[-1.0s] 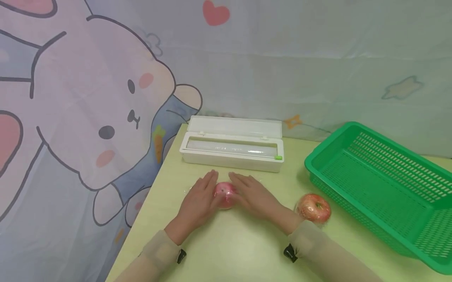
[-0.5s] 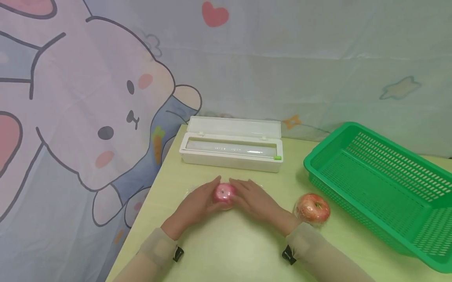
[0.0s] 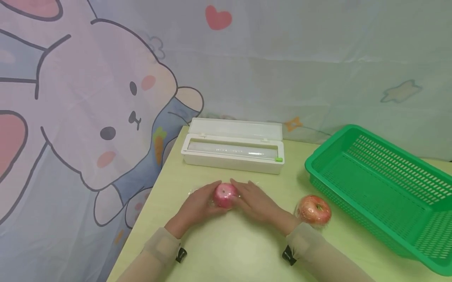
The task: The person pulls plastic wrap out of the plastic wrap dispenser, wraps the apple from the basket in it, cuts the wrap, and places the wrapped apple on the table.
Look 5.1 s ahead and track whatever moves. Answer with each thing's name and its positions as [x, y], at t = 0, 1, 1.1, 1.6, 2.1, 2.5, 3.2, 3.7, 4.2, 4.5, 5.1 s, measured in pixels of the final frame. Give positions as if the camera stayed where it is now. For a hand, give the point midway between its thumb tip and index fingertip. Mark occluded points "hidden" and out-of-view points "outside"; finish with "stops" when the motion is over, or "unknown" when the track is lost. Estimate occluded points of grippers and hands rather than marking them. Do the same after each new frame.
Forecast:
pink apple in plastic wrap: [225, 195] [247, 184] [248, 183] [253, 178] [259, 181] [259, 179] [254, 183] [258, 183] stops
left hand: [230, 191] [252, 182] [253, 181] [259, 178] [264, 178] [261, 176] [256, 179] [261, 181] [257, 174] [260, 175] [254, 173]
right hand: [237, 185] [260, 172] [265, 170] [272, 169] [280, 169] [282, 167] [272, 175] [269, 177] [271, 171] [269, 171] [272, 174]

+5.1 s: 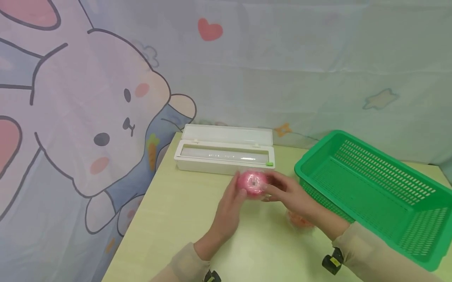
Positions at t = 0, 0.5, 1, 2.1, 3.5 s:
pink apple in plastic wrap: [252, 184] [256, 184] [257, 186] [257, 187] [291, 233]
left hand: [246, 177] [249, 177] [254, 180] [254, 172] [285, 218]
right hand: [263, 177] [267, 178] [268, 180] [264, 182] [295, 227]

